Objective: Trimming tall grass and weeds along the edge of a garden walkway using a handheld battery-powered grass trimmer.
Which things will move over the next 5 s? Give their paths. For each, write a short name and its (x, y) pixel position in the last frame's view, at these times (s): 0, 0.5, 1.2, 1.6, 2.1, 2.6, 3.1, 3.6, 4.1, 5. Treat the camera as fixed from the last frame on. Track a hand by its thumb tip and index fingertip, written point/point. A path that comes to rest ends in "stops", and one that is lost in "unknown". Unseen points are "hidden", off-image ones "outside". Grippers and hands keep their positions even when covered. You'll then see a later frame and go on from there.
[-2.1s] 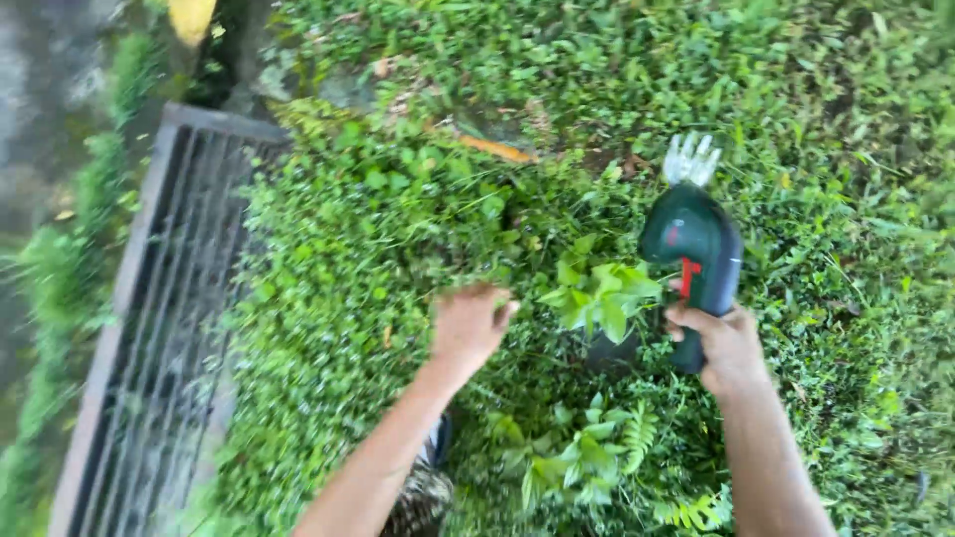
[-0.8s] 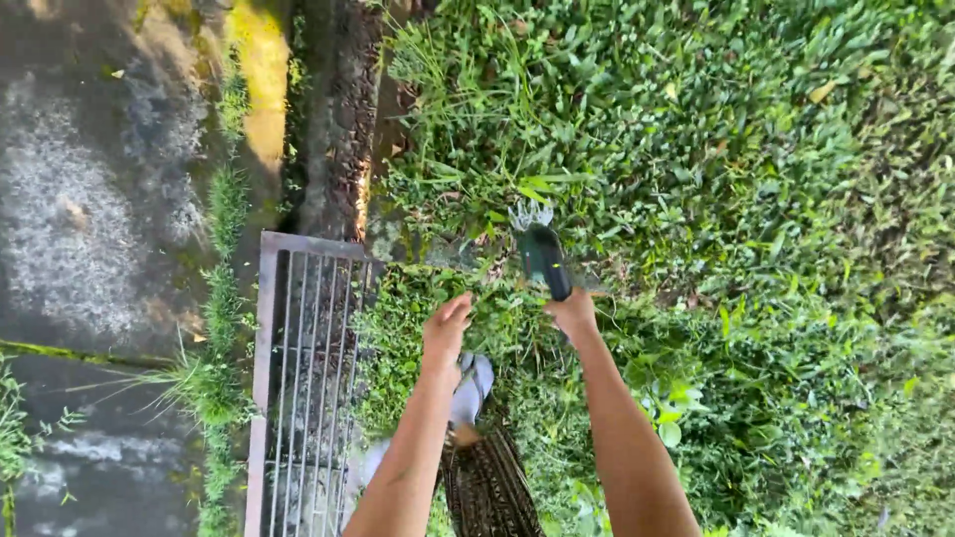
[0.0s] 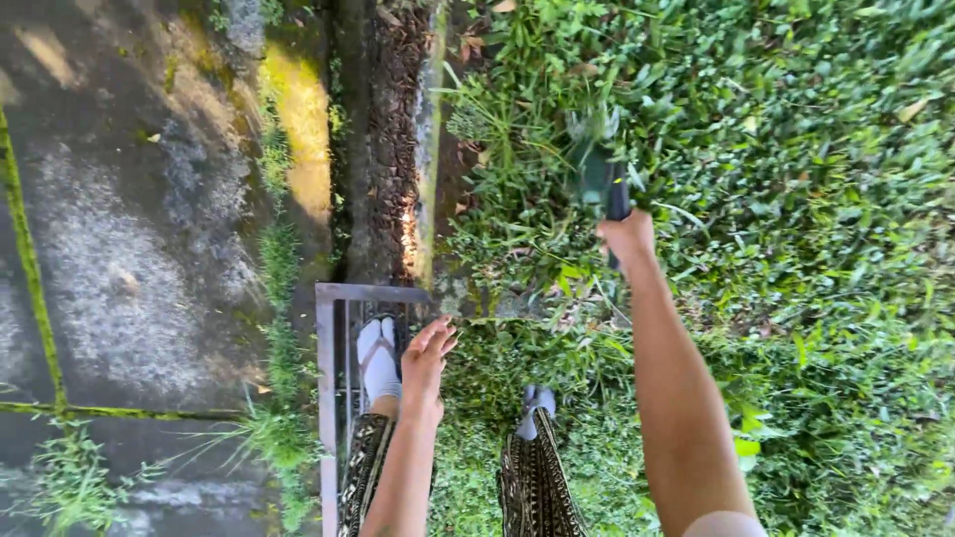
green and black handheld grass trimmer: (601, 178) (603, 220) (546, 174) (486, 151) (618, 296) (558, 255) (594, 231) (577, 21) outside outside
left hand: (441, 329)/(447, 327) (375, 270)/(384, 267) (332, 270)/(345, 267) (297, 260)/(312, 258) (285, 245)/(300, 238) (382, 267)/(388, 260) (446, 232)/(449, 227) (415, 13)/(422, 32) outside outside
right hand: (599, 229)/(607, 233) (614, 278)/(623, 271) (552, 234)/(563, 237) (490, 211)/(501, 207) (615, 345)/(635, 343) (578, 307)/(589, 291) (588, 278)/(601, 282) (570, 67)/(584, 77) outside/(557, 9) outside

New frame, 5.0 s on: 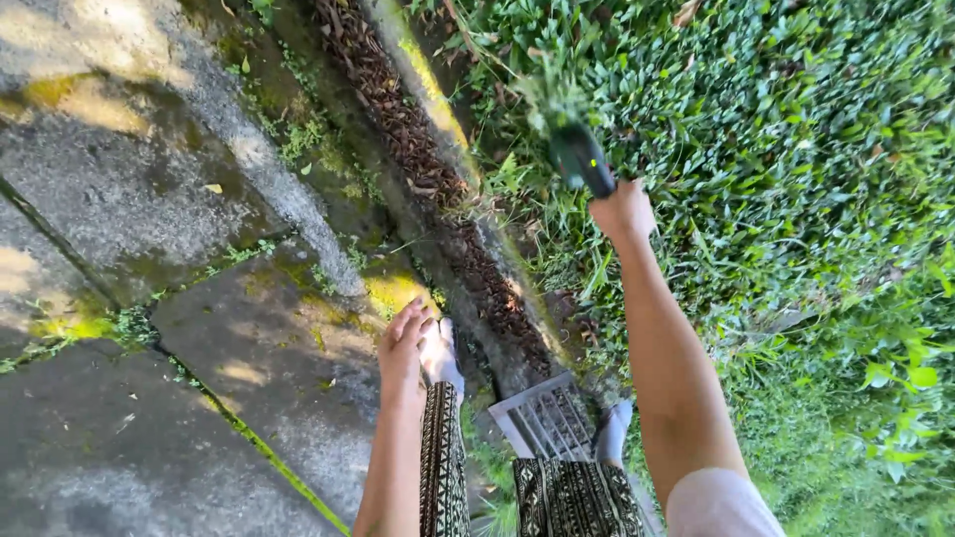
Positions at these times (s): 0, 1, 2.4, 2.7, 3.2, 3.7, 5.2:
green and black handheld grass trimmer: (579, 155) (534, 243) (821, 311) (805, 295) (750, 268) (662, 287) (702, 430)
left hand: (416, 314)/(419, 303) (456, 350)/(454, 337) (690, 370)/(678, 358) (702, 370)/(690, 356) (634, 376)/(620, 357) (554, 389)/(545, 372) (643, 455)/(630, 436)
right hand: (601, 201)/(616, 191) (578, 291)/(582, 280) (815, 353)/(813, 347) (821, 339)/(820, 333) (760, 331)/(765, 311) (662, 341)/(671, 328) (677, 455)/(673, 456)

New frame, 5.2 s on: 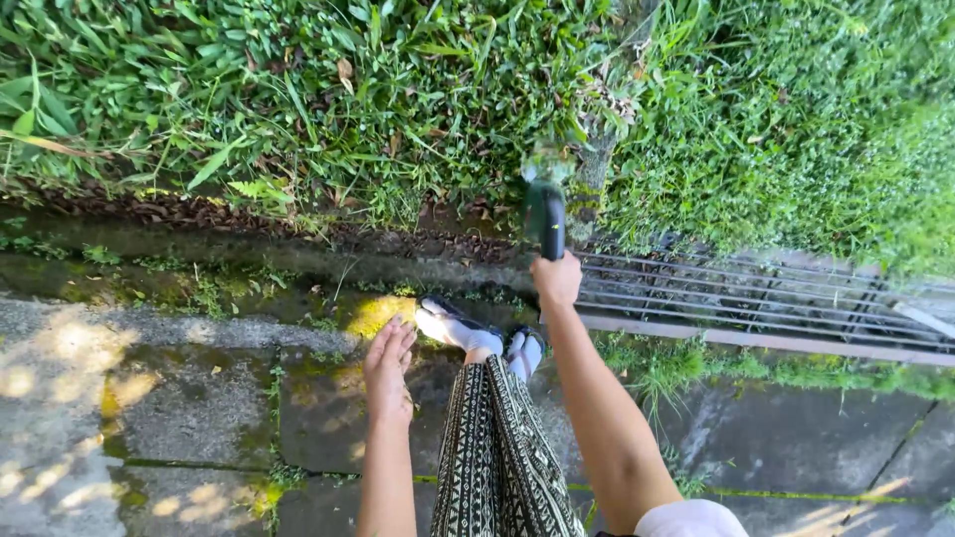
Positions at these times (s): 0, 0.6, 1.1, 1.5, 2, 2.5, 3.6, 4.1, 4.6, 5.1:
green and black handheld grass trimmer: (546, 213) (608, 188) (578, 238) (578, 255) (538, 238) (450, 213) outside outside outside outside
left hand: (395, 328)/(398, 315) (390, 341)/(392, 328) (377, 373)/(379, 357) (357, 381)/(360, 366) (357, 375)/(363, 360) (333, 383)/(340, 369) outside outside outside outside
right hand: (538, 260)/(546, 261) (650, 230)/(649, 225) (618, 270)/(615, 261) (614, 298)/(615, 280) (568, 275)/(569, 260) (488, 244)/(487, 232) outside outside outside outside

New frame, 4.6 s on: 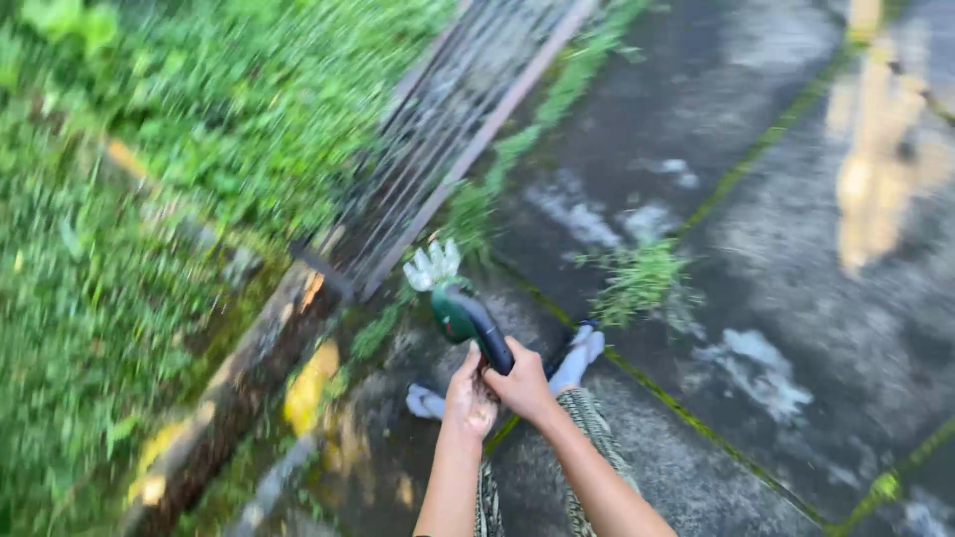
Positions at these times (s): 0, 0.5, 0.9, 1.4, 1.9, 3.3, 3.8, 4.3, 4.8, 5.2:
green and black handheld grass trimmer: (466, 318) (643, 173) outside outside outside outside outside outside outside outside
left hand: (473, 348)/(489, 351) (630, 209)/(645, 201) (746, 72)/(741, 86) outside outside outside outside outside outside outside
right hand: (487, 369)/(492, 356) (684, 206)/(660, 208) (786, 69)/(795, 39) outside outside outside outside outside outside outside

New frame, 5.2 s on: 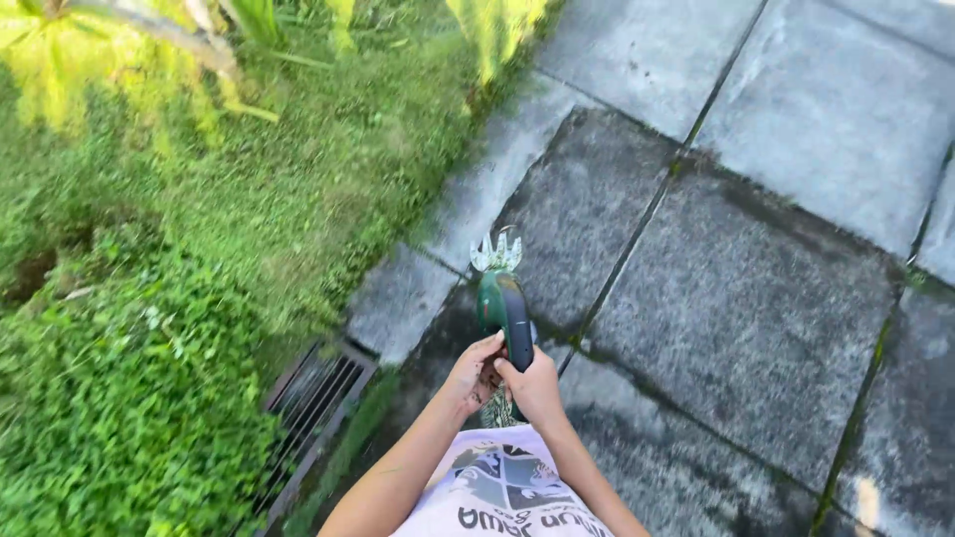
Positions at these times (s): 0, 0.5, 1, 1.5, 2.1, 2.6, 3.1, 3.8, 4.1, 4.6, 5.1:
green and black handheld grass trimmer: (504, 307) (545, 176) (575, 84) (546, 124) (518, 120) (510, 96) (522, 70) (519, 66) (528, 90) (537, 47) (540, 98)
left hand: (498, 333)/(513, 348) (541, 204)/(549, 210) (571, 107)/(579, 120) (477, 122)/(480, 128) (483, 150)/(485, 155) (487, 141)/(489, 148) (483, 140)/(485, 147) (470, 141)/(473, 147) (460, 128)/(463, 134) (479, 108)/(483, 116) (469, 105)/(472, 114)
right hand: (498, 360)/(503, 358) (547, 213)/(551, 212) (579, 116)/(582, 119) (563, 137)/(566, 135) (532, 132)/(536, 130) (517, 113)/(522, 112) (530, 88)/(537, 91) (518, 85)/(522, 85) (524, 105)/(526, 106) (531, 66)/(533, 67) (536, 112)/(538, 114)

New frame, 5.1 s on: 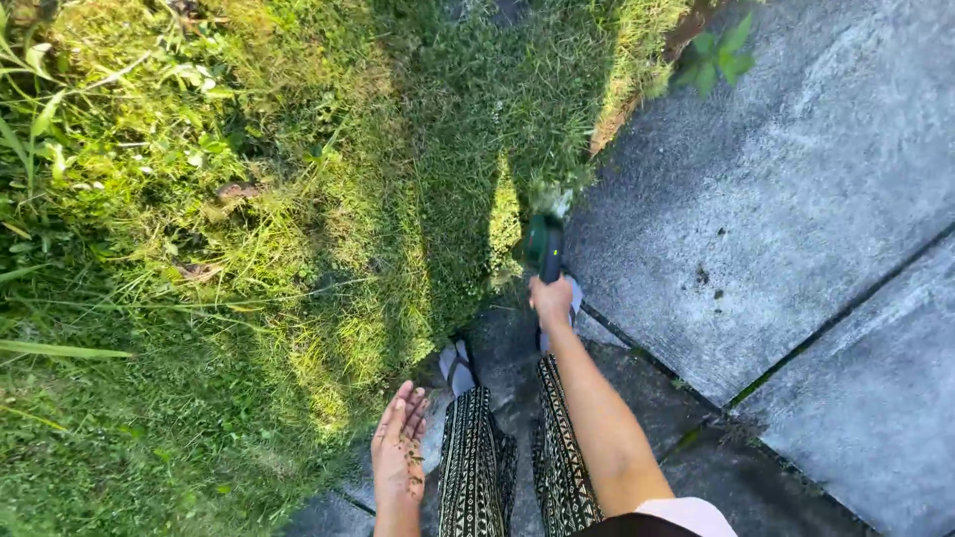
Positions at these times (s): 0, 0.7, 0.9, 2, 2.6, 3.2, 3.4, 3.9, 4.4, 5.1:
green and black handheld grass trimmer: (546, 245) (521, 208) (524, 200) (599, 97) (664, 42) outside outside (721, 6) outside outside
left hand: (397, 404)/(407, 388) (432, 370)/(439, 356) (454, 354)/(460, 339) (484, 259)/(487, 249) (539, 235)/(540, 227) (561, 208)/(558, 202) (571, 204)/(570, 197) (559, 217)/(558, 206) (576, 200)/(574, 194) (572, 199)/(569, 194)
right hand: (532, 279)/(535, 283) (517, 244)/(522, 250) (514, 238)/(521, 245) (576, 124)/(578, 130) (638, 70)/(637, 78) (658, 27)/(667, 30) (646, 35)/(651, 40) (694, 48)/(702, 55) (724, 1)/outside (683, 38)/(695, 38)

